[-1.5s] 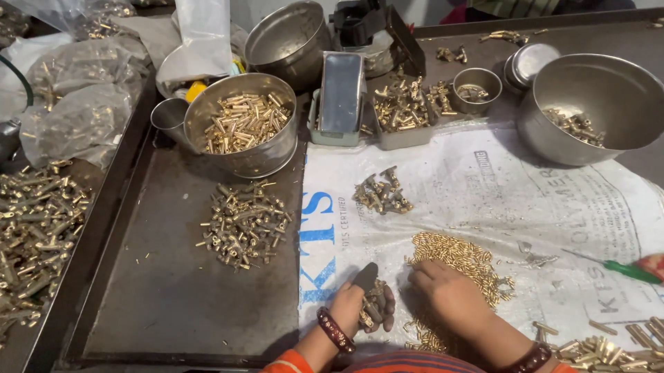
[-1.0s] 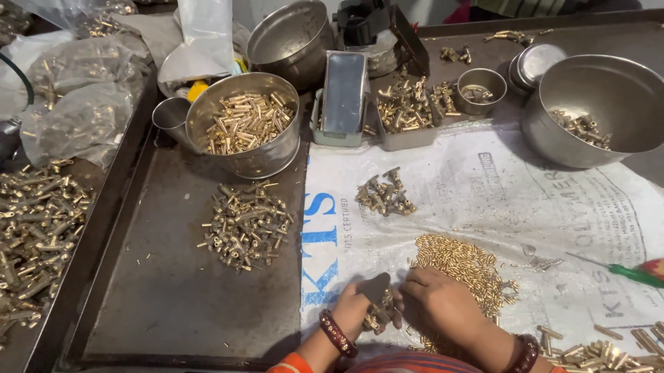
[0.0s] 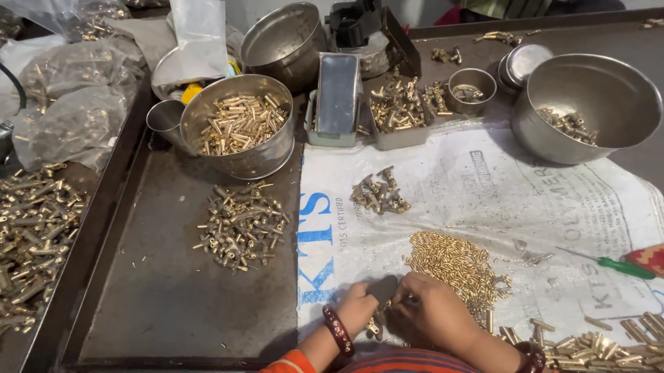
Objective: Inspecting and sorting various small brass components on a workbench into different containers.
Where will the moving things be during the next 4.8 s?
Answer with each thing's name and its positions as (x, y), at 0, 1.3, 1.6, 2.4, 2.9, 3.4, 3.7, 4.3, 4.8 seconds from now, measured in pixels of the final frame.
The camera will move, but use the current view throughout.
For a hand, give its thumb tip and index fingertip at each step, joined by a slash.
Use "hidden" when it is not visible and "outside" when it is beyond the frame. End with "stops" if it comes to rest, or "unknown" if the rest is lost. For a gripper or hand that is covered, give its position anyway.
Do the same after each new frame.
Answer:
handful of brass fittings: hidden (402, 194) (403, 203) (313, 279) (391, 285) (388, 300) (392, 299) (390, 297) (395, 305)
left hand: (385, 286)/(392, 296) (380, 296)/(374, 247) (365, 274)/(365, 238) (313, 294)/(316, 269) (391, 292)/(405, 283) (392, 313)/(405, 306) (401, 312)/(401, 301) (394, 312)/(407, 304) (392, 318)/(404, 310)
right hand: (399, 306)/(402, 297) (407, 202)/(404, 187) (415, 208)/(408, 199) (394, 360)/(395, 347) (523, 306)/(521, 294) (491, 282)/(494, 269) (487, 268)/(493, 261) (478, 276)/(481, 269) (411, 307)/(408, 300)

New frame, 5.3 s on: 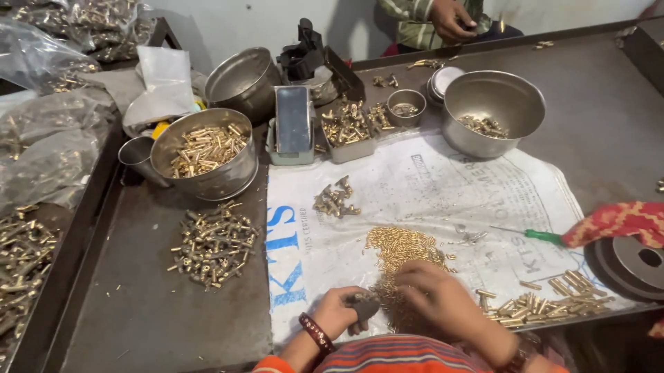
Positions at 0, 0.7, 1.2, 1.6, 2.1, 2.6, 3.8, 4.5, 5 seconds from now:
handful of brass fittings: (365, 298) (351, 296) (361, 290) (358, 290) (358, 296) (341, 297) (347, 274) (346, 273) (354, 286)
left hand: (368, 307)/(374, 300) (356, 305)/(368, 291) (362, 304)/(368, 288) (362, 304)/(368, 297) (360, 313)/(367, 306) (343, 275)/(352, 290) (349, 250)/(356, 265) (337, 253)/(348, 263) (346, 266)/(350, 264)
right hand: (403, 294)/(398, 283) (471, 265)/(477, 264) (374, 277)/(365, 277) (367, 275)/(362, 278) (364, 284)/(360, 285) (376, 249)/(372, 248) (369, 259)/(368, 252) (350, 265)/(350, 257) (358, 266)/(360, 263)

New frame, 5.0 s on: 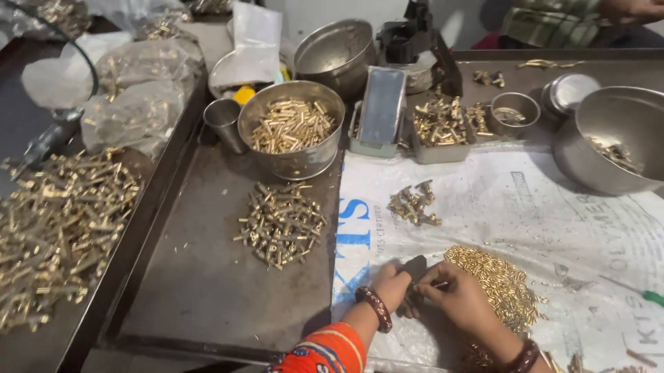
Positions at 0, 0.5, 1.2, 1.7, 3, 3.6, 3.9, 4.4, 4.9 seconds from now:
handful of brass fittings: (411, 295) (394, 305) (390, 276) (450, 300) (453, 307) (458, 315) (443, 328) (424, 312) (454, 331)
left hand: (407, 273)/(410, 271) (399, 287)/(403, 300) (385, 281)/(401, 263) (451, 315)/(461, 299) (457, 324)/(468, 304) (465, 332)/(472, 311) (453, 300)/(453, 320) (420, 277)/(435, 305) (442, 297)/(457, 310)
right hand: (425, 280)/(428, 277) (423, 232)/(420, 224) (535, 292)/(530, 281) (507, 290)/(501, 277) (539, 346)/(537, 334) (471, 304)/(466, 298) (457, 308)/(449, 289) (442, 254)/(440, 249) (479, 321)/(477, 307)

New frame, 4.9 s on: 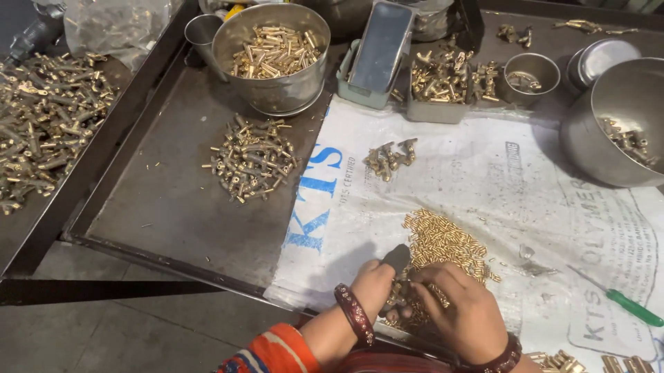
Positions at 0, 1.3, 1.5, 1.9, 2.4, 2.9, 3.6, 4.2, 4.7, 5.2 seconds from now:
handful of brass fittings: (399, 295) (350, 250) (363, 238) (394, 269) (421, 291) (424, 297) (391, 261) (397, 268) (381, 283) (377, 280)
left hand: (397, 262)/(409, 277) (367, 227)/(374, 230) (375, 228)/(383, 220) (400, 277)/(408, 270) (430, 303)/(432, 288) (429, 319)/(444, 305) (390, 272)/(413, 256) (399, 284)/(404, 276) (392, 262)/(395, 282) (380, 242)/(393, 269)
right hand: (418, 290)/(419, 276) (426, 167)/(424, 159) (456, 207)/(453, 198) (463, 274)/(464, 267) (458, 273)/(461, 262) (470, 303)/(463, 295) (480, 276)/(482, 260) (413, 256)/(408, 256) (393, 272)/(388, 255) (410, 264)/(406, 256)

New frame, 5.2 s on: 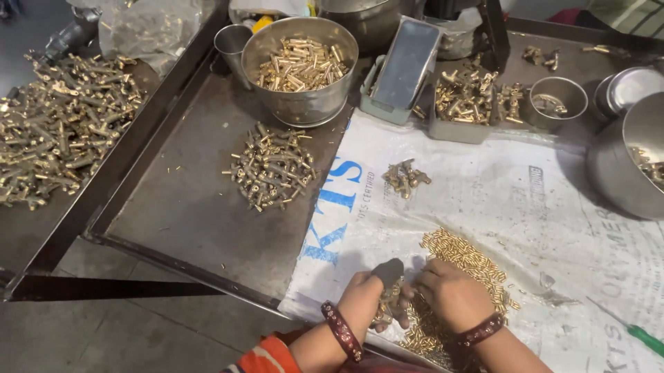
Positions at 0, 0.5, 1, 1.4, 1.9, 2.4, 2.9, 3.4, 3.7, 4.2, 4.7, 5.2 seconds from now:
handful of brass fittings: (389, 304) (380, 290) (382, 286) (393, 301) hidden hidden hidden hidden hidden hidden hidden hidden
handful of brass fittings: hidden hidden hidden hidden hidden (400, 176) (394, 179) (421, 284) (422, 301) (434, 316) (416, 293) (426, 310)
left hand: (394, 265)/(405, 293) (383, 255)/(397, 277) (389, 250)/(397, 266) (401, 265)/(409, 276) (346, 217)/(353, 219) (391, 196)/(396, 168) (385, 182)/(396, 175) (421, 282)/(435, 279) (423, 319)/(435, 308) (439, 334)/(446, 321) (416, 309)/(435, 296) (429, 326)/(437, 311)
right hand: (422, 287)/(418, 278) (411, 281)/(407, 268) (401, 277)/(407, 266) (410, 292)/(415, 282) (426, 307)/(428, 292) (402, 295)/(402, 281) (500, 315)/(502, 307) (493, 301)/(494, 292) (482, 297)/(488, 293) (448, 327)/(454, 317) outside (565, 340)/(573, 332)

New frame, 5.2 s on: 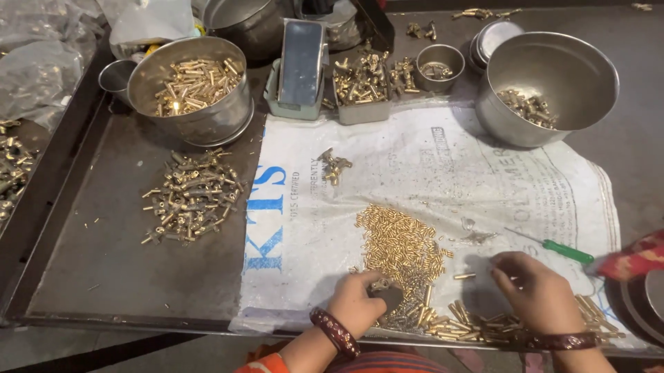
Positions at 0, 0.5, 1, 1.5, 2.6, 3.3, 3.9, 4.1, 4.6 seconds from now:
handful of brass fittings: (382, 285) (366, 276) (377, 285) (384, 289) (343, 280) (355, 293) (353, 292) (343, 282) (365, 269)
small brass tube: (464, 277) (428, 275) (392, 273) (396, 275) hidden hidden hidden hidden hidden
left hand: (387, 299)/(393, 283) (368, 292)/(381, 273) (382, 301)/(381, 290) (381, 310)/(391, 282) (342, 254)/(353, 274) (356, 269)/(367, 278) (350, 290)/(364, 285) (345, 280)/(358, 271) (362, 286)/(375, 267)
right hand: (503, 271)/(508, 262) (457, 284)/(458, 270) (401, 279)/(396, 264) (405, 278)/(392, 268) (373, 240)/(372, 235) (367, 287)/(370, 277) (361, 175)/(348, 154) (365, 182)/(359, 171) (449, 234)/(450, 221)

